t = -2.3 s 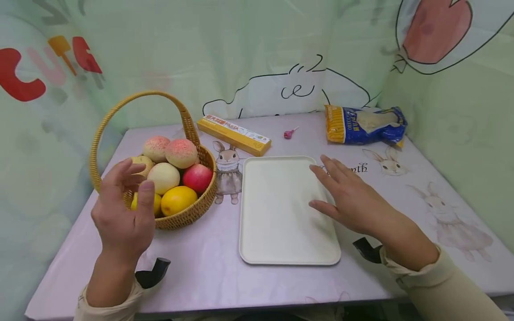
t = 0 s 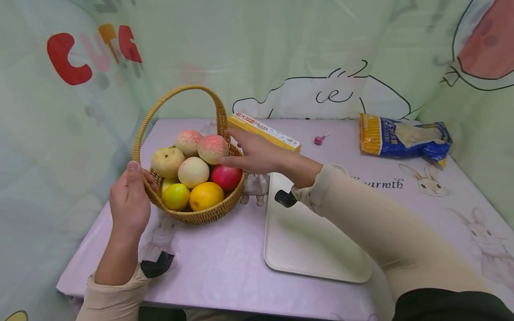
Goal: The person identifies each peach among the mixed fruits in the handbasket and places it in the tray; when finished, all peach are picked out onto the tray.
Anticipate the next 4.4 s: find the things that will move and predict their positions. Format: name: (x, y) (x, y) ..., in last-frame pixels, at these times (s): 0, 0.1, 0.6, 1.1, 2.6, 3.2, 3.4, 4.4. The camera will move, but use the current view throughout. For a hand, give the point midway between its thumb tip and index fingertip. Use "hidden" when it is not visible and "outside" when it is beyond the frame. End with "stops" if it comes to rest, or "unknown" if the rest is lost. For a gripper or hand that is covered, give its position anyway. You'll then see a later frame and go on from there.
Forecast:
pink speckled peach: (212, 149) (212, 149) (210, 148) (209, 149) (255, 144) (281, 155) (285, 156) (285, 167)
right hand: (233, 145) (230, 145) (222, 143) (214, 145) (259, 143) (286, 152) (289, 154) (289, 164)

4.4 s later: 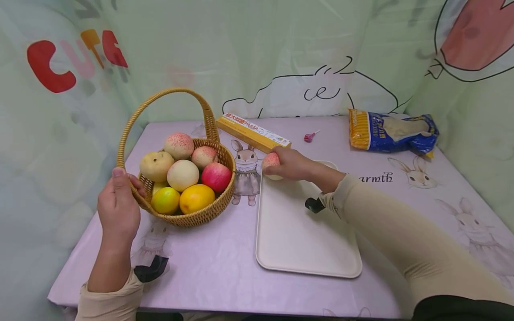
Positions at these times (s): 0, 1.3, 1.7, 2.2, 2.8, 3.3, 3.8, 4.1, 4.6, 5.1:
right hand: (278, 163) (269, 156) (259, 148) (243, 146) (210, 146) (195, 149) (188, 158) (186, 165) (185, 172) (186, 174)

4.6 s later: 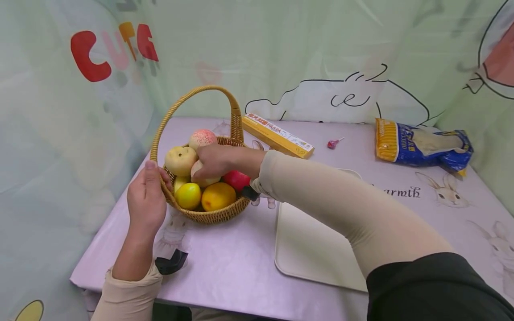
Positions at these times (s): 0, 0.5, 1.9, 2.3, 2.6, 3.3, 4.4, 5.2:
pale cream peach: (205, 173) (205, 173) (209, 168) (214, 167) (217, 167) (232, 162) (280, 156) (326, 156)
right hand: (209, 170) (210, 172) (215, 166) (219, 164) (222, 166) (236, 160) (280, 154) (326, 150)

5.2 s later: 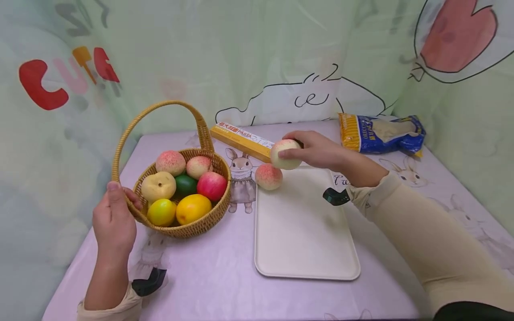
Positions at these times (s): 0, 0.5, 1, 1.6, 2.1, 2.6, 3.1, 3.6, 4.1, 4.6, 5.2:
pale cream peach: (285, 154) (296, 164) (297, 169) (295, 170) stops
right hand: (291, 149) (304, 158) (303, 165) (302, 163) (303, 157) (293, 155) (264, 156) (236, 159) (220, 163) (201, 168) (183, 176)

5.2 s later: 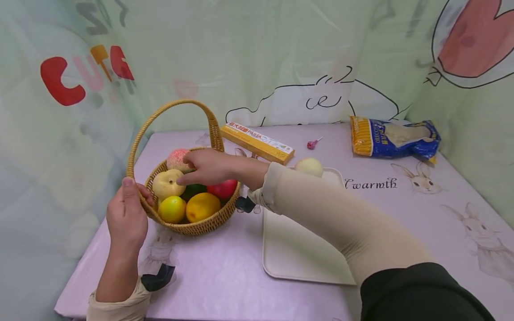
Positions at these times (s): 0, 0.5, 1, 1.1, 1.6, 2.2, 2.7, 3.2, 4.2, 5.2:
yellowish peach: (169, 185) (169, 185) (169, 185) (169, 185) (166, 184) (166, 184) (167, 183) (169, 180) (191, 176) (248, 162)
right hand: (194, 175) (188, 173) (182, 180) (179, 179) (174, 184) (173, 187) (175, 183) (176, 180) (196, 175) (254, 157)

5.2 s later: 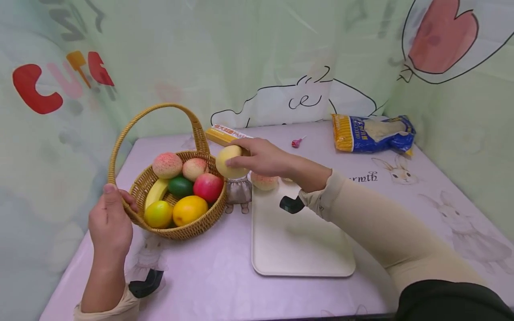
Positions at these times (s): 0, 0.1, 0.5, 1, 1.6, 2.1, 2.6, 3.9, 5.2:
yellowish peach: (232, 162) (236, 161) (252, 158) (277, 161) (303, 167) (314, 171) (322, 175) (321, 193) (321, 193)
right hand: (238, 157) (241, 157) (258, 154) (284, 156) (309, 160) (320, 164) (327, 168) (326, 162) (259, 159)

